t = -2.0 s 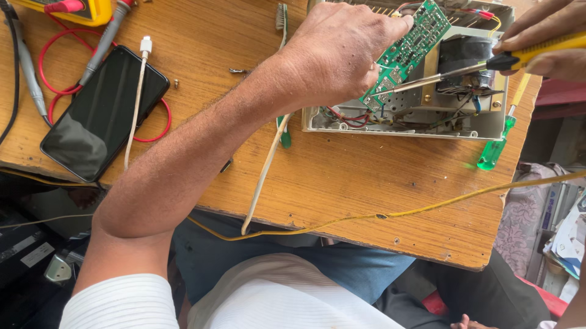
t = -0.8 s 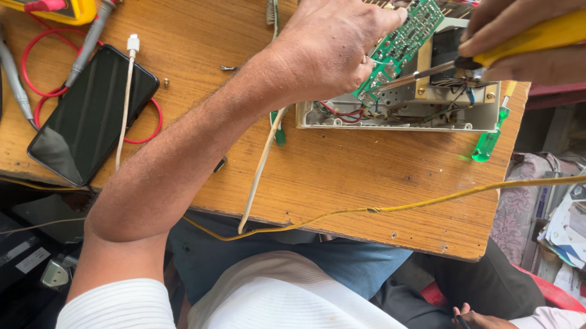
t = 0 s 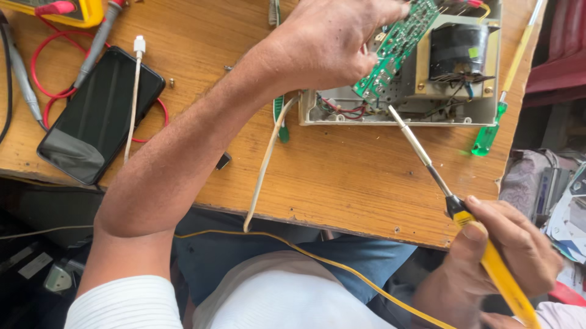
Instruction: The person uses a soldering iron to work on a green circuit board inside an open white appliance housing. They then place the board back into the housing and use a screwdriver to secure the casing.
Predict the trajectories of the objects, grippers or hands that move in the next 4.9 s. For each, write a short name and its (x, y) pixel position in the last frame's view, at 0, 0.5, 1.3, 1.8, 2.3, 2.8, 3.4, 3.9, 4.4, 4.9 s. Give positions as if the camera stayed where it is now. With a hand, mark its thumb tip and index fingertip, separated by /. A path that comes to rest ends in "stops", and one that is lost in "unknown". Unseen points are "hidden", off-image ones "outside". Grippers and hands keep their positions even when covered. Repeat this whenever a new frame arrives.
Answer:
yellow soldering iron: (460, 213) (428, 185) (431, 183) (412, 187) (405, 188) (420, 188) (408, 187) stops
left hand: (368, 55)/(402, 8) (362, 51)/outside (361, 49)/(407, 3) (367, 51)/(413, 3) (369, 52)/(405, 14) (367, 53)/(401, 17) (370, 54)/(404, 14) (369, 55)/(404, 17) (370, 54)/(401, 20) (369, 54)/(399, 19)
right hand: (477, 213)/(488, 204) (435, 183)/(438, 175) (439, 181)/(441, 171) (414, 189)/(425, 176) (401, 191)/(413, 180) (419, 189)/(432, 180) (405, 190)/(417, 178) (401, 189)/(412, 178) stops

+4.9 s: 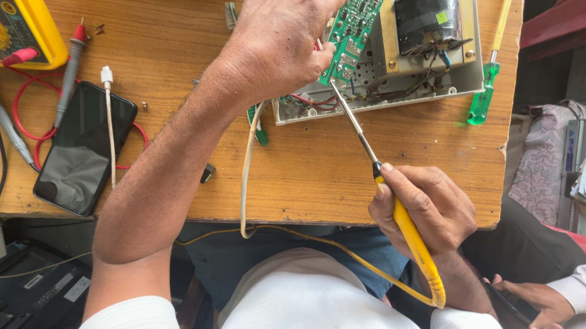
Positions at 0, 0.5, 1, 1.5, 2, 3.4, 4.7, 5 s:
yellow soldering iron: (379, 175) (383, 178) (383, 175) (385, 174) (412, 159) (454, 93) (453, 87) (454, 79)
green circuit board: (351, 36) (351, 36) (351, 36) (352, 36) (351, 36) (359, 24) (361, 19) (357, 31)
left hand: (324, 42)/outside (325, 44)/(347, 2) (323, 45)/(344, 4) (326, 45)/(343, 3) (326, 44)/(335, 9) (327, 42)/outside (313, 59)/(316, 53) (308, 64)/(319, 64)
right hand: (377, 182)/(384, 168) (384, 179)/(390, 167) (381, 176)/(389, 164) (382, 175)/(391, 163) (420, 154)/(424, 141) (479, 71)/(466, 86) (477, 65)/(464, 76) (480, 56)/(464, 70)

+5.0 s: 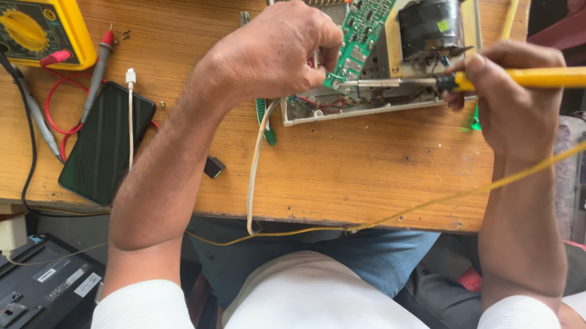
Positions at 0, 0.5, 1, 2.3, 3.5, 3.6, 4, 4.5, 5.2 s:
yellow soldering iron: (453, 82) (457, 53) (457, 66) (460, 64) (456, 65) stops
left hand: (315, 67)/(326, 67) (316, 73)/(325, 68) (313, 71)/(322, 65) (316, 76)/(322, 65) (320, 70)/(326, 64) (325, 67)/(325, 61) stops
right hand: (477, 61)/(462, 73) (476, 30)/(475, 28) (481, 41)/(477, 53) (486, 39)/(478, 45) (477, 43)/(479, 49) stops

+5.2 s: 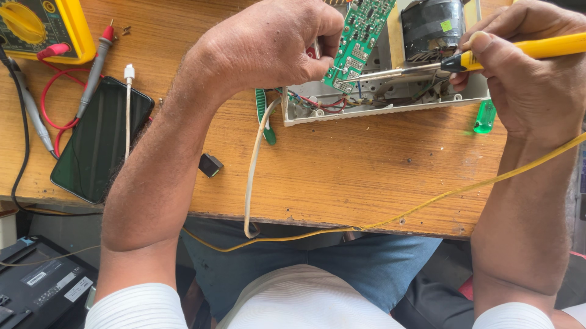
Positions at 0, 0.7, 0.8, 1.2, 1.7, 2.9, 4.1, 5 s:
yellow soldering iron: (459, 62) (460, 64) (460, 65) (459, 65) (468, 64) (474, 58) stops
right hand: (481, 41)/(481, 48) (482, 42)/(482, 49) (483, 42)/(483, 49) (481, 42)/(482, 51) (495, 40)/(495, 52) (500, 37)/(502, 51) (501, 30)/(498, 45) (503, 30)/(503, 43)

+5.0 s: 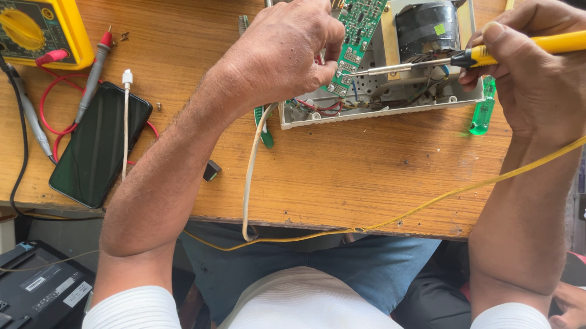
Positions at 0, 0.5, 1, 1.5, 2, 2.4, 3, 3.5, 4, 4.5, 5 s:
yellow soldering iron: (468, 58) (469, 60) (469, 58) (470, 59) (471, 62) (470, 60) (470, 58) (469, 56) (469, 56) (468, 60) (468, 75)
left hand: (332, 70)/(326, 61) (339, 69)/(328, 60) (336, 68)/(326, 59) (339, 68)/(328, 59) (339, 64)/(326, 60) (337, 67)/(325, 60) (342, 65)/(329, 59) (339, 67)/(329, 58) (341, 66)/(330, 58) (340, 61)/(327, 56) (353, 39)/outside
right hand: (494, 33)/(495, 46) (493, 36)/(493, 43) (495, 34)/(493, 42) (493, 36)/(492, 42) (494, 39)/(494, 47) (494, 39)/(494, 47) (498, 29)/(492, 47) (499, 22)/(493, 47) (497, 21)/(491, 46) (494, 31)/(491, 49) (489, 53)/(480, 65)

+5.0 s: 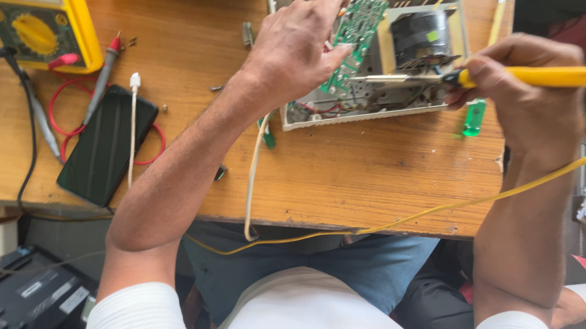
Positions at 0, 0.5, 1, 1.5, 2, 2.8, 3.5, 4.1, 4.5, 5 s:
yellow soldering iron: (459, 79) (448, 104) (436, 114) (433, 117) (421, 129) (421, 131) (415, 135) (417, 136) (407, 140) (411, 137)
left hand: (351, 45)/(348, 2) (338, 53)/(338, 23) (325, 52)/(335, 10) (327, 51)/(327, 28) (328, 54)/(332, 13) (327, 54)/(332, 9) (327, 53)/(333, 11) (327, 53)/(333, 12) (326, 53)/(329, 17) (325, 51)/(332, 11)
right hand: (478, 58)/(470, 69) (460, 97)/(457, 94) (439, 107)/(450, 102) (437, 105)/(446, 105) (418, 125)/(436, 119) (420, 125)/(436, 120) (411, 131)/(428, 125) (414, 133)/(431, 124) (401, 139)/(417, 130) (405, 138)/(422, 125)

